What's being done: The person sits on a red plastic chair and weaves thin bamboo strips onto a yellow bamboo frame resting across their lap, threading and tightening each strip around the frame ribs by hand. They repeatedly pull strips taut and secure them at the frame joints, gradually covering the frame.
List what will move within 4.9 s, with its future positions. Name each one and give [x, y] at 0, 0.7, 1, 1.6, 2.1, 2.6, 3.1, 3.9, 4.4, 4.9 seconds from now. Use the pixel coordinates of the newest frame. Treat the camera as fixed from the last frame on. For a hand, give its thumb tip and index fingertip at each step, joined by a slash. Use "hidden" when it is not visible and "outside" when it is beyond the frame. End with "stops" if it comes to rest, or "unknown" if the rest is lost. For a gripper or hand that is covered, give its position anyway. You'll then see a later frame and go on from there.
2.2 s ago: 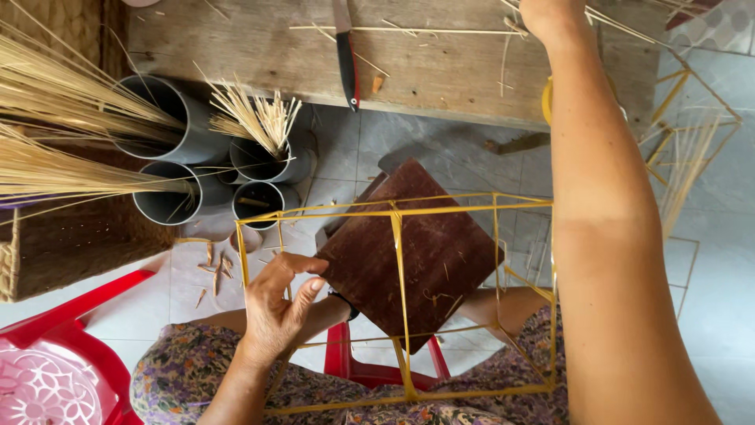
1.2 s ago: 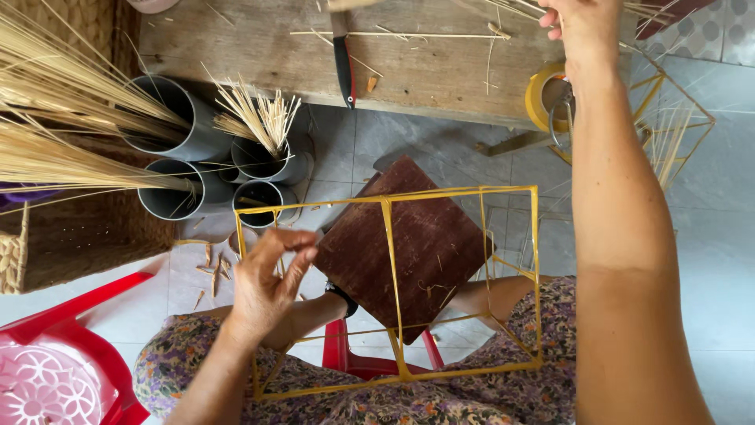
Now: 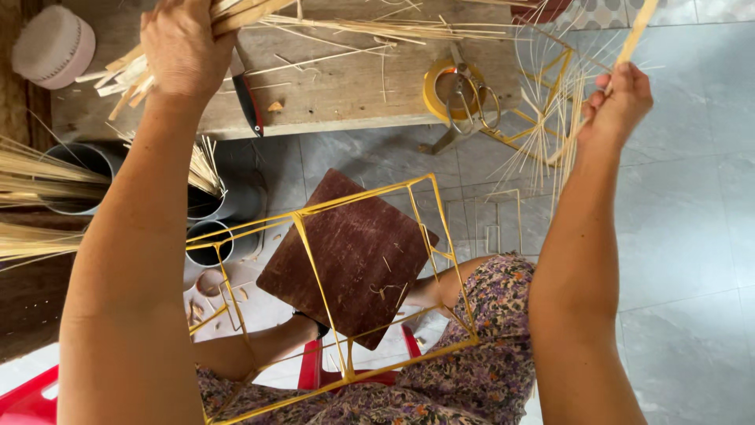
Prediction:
yellow box-shaped frame: [328, 295] [328, 295] [328, 295] [328, 295] [328, 295] [328, 295] [328, 295] [328, 295] [328, 295] [346, 279]
tied bundle of dried stalks: [236, 17] [336, 52] [336, 52] [205, 20] hidden hidden hidden hidden hidden hidden
flat dried fiber strip: [637, 32] [509, 29] [529, 24] [557, 111] [635, 178] [582, 242] [353, 299] [384, 327] [381, 382] [403, 356]
flat dried fiber strip: hidden hidden hidden [593, 102] [489, 90] hidden hidden hidden hidden hidden
left hand: [234, 35]/[224, 12] [224, 70]/[240, 39] [226, 53]/[241, 24] [418, 86]/[409, 43] [382, 152]/[388, 145] unknown
right hand: [625, 57]/[621, 60] [513, 44]/[524, 16] [541, 52]/[555, 37] [655, 15]/[641, 33] [621, 188]/[584, 168] [581, 283]/[559, 264] [443, 387]/[423, 377] [383, 340]/[365, 339] [398, 392]/[393, 397] [416, 366]/[403, 354]

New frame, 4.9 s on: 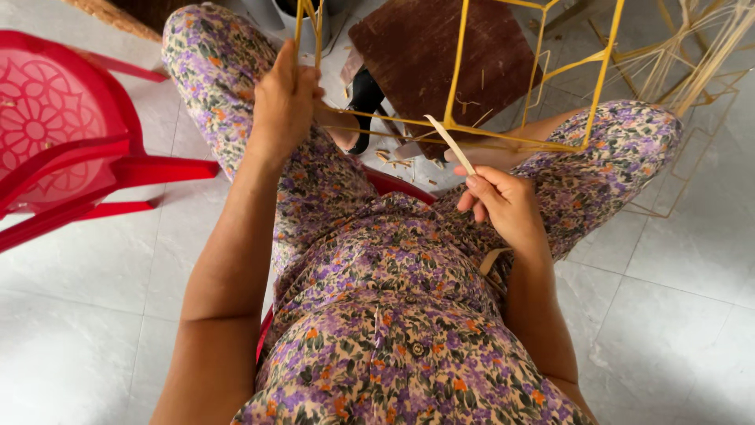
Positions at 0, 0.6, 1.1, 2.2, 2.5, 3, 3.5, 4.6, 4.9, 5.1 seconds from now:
yellow box-shaped frame: [454, 57] [471, 70] [493, 62] [482, 57] [483, 59] [515, 43] [454, 56] [497, 36] [484, 48] [504, 56]
flat dried fiber strip: [466, 165] [500, 174] [428, 165] [346, 140] [332, 157] [412, 3] [377, 15] [382, 46] [352, 29] [355, 26]
left hand: [304, 69]/[292, 36] [292, 51]/[305, 34] [275, 57]/[297, 43] [299, 94]/[298, 83] [312, 101]/[310, 93] [308, 89]/[302, 65] [321, 93]/[318, 67] [324, 111]/[324, 98] [321, 100]/[317, 100] [315, 103]/[311, 106]
right hand: [477, 177]/[465, 166] [514, 189]/[509, 148] [439, 185]/[422, 170] [356, 153]/[345, 165] [339, 180]/[329, 185] outside outside/[491, 1] [424, 35]/[400, 85] outside [650, 60]/[626, 57]

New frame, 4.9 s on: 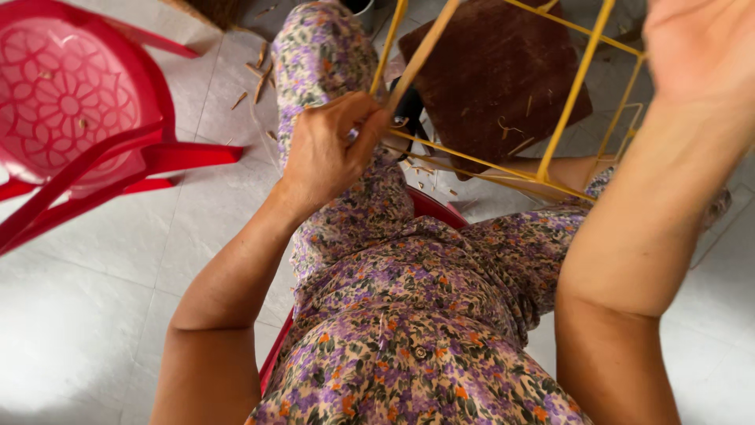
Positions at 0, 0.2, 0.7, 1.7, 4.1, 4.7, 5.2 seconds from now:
yellow box-shaped frame: [554, 83] [578, 91] [525, 96] [528, 91] [252, 125] [238, 136] [238, 151]
flat dried fiber strip: [425, 50] [426, 45] [399, 19] [398, 17] [422, 48] [409, 53] [407, 71]
left hand: [381, 117]/[376, 117] [374, 119]/[369, 121] [349, 103]/[345, 120] [349, 97]/[342, 116] [400, 90]/[394, 85] [397, 88]/[393, 86] [399, 85]/[394, 72]
right hand: outside [729, 122]/[702, 114] [676, 234]/[668, 233] [666, 229]/[662, 231] unknown

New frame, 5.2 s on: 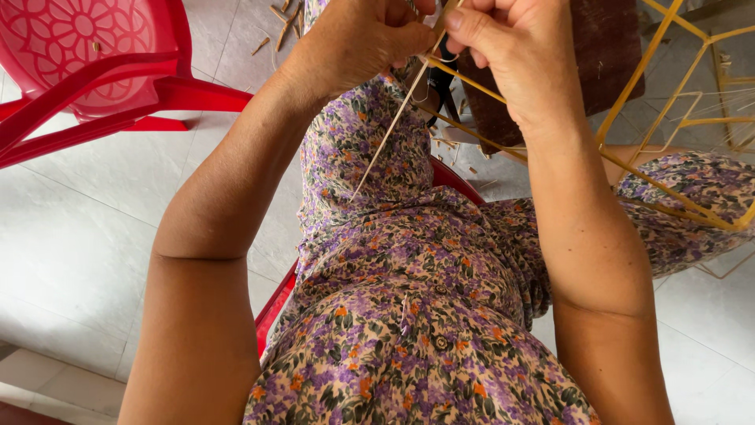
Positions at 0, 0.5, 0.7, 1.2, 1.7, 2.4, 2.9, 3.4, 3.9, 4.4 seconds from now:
yellow box-shaped frame: [254, 89] [269, 47] [270, 50] hidden hidden hidden hidden hidden hidden hidden
flat dried fiber strip: [446, 17] outside outside [512, 36] [635, 30] [506, 2] [437, 128] [440, 146] [492, 9] [479, 21]
thin bamboo stick: [415, 83] [429, 58] [430, 62] [422, 70] [419, 76] [411, 86] [415, 88] [418, 95] [418, 89] [416, 86]
yellow box-shaped frame: hidden hidden hidden [624, 61] [587, 93] [619, 62] [616, 65] [617, 63] [630, 70] [626, 59]
left hand: [435, 32]/[431, 17] [430, 40]/[450, 21] [430, 38]/[452, 24] [429, 67]/[432, 54] [438, 61]/[425, 58] [436, 53]/[414, 61] [434, 46]/[431, 46] [441, 75]/[435, 42] [447, 63]/[430, 47] [439, 56]/[435, 46]
right hand: [450, 18]/[453, 31] [466, 116]/[465, 99] [446, 59]/[479, 3] [453, 99]/[446, 111] outside [457, 63]/[471, 33] [442, 156]/[436, 162] [448, 176]/[439, 180] [648, 22]/[566, 51] [448, 89]/[447, 85]

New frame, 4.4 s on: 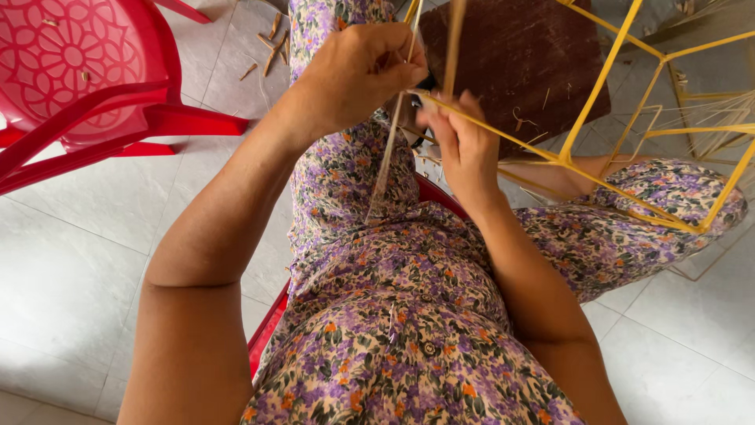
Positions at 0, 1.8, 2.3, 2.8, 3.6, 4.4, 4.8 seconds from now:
flat dried fiber strip: [453, 50] [578, 59] outside outside outside outside outside
thin bamboo stick: [398, 109] [422, 49] outside outside outside outside outside
thin bamboo stick: hidden hidden hidden hidden [699, 219] [709, 228] [718, 226]
yellow box-shaped frame: [584, 83] [613, 100] [544, 83] [515, 47] [504, 49] [509, 51] [517, 47]
left hand: [418, 82]/[414, 73] [426, 79]/[421, 71] [384, 75]/[383, 85] [351, 59]/[349, 62] [346, 59]/[345, 59] [350, 63]/[350, 61] [352, 59]/[351, 61]

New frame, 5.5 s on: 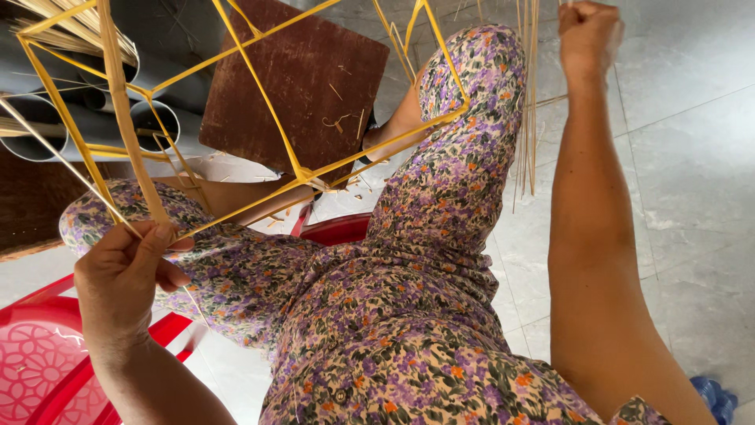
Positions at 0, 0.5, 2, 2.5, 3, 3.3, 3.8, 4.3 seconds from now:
flat dried fiber strip: [123, 109] [126, 115] [201, 162] [200, 164] [198, 165] [183, 154] [204, 136] [247, 216]
thin bamboo stick: [83, 179] [81, 174] [225, 245] [230, 244] [220, 241] [220, 241] [215, 248] [210, 261]
thin bamboo stick: [566, 4] [571, 18] hidden [235, 200] [225, 197] [223, 194] [224, 205] [218, 212]
yellow box-shaped frame: [262, 97] [265, 95] [295, 108] [312, 93] [314, 90] [298, 94] [295, 94] [279, 108]
left hand: [163, 228]/[168, 224] [165, 228]/[170, 224] [201, 170]/[210, 187] [209, 171]/[230, 185] [201, 174]/[205, 181] [200, 181]/[202, 168] [209, 181]/[222, 184] [214, 201]/[217, 193]
right hand: [571, 9]/[563, 10] [583, 37]/[580, 42] unknown

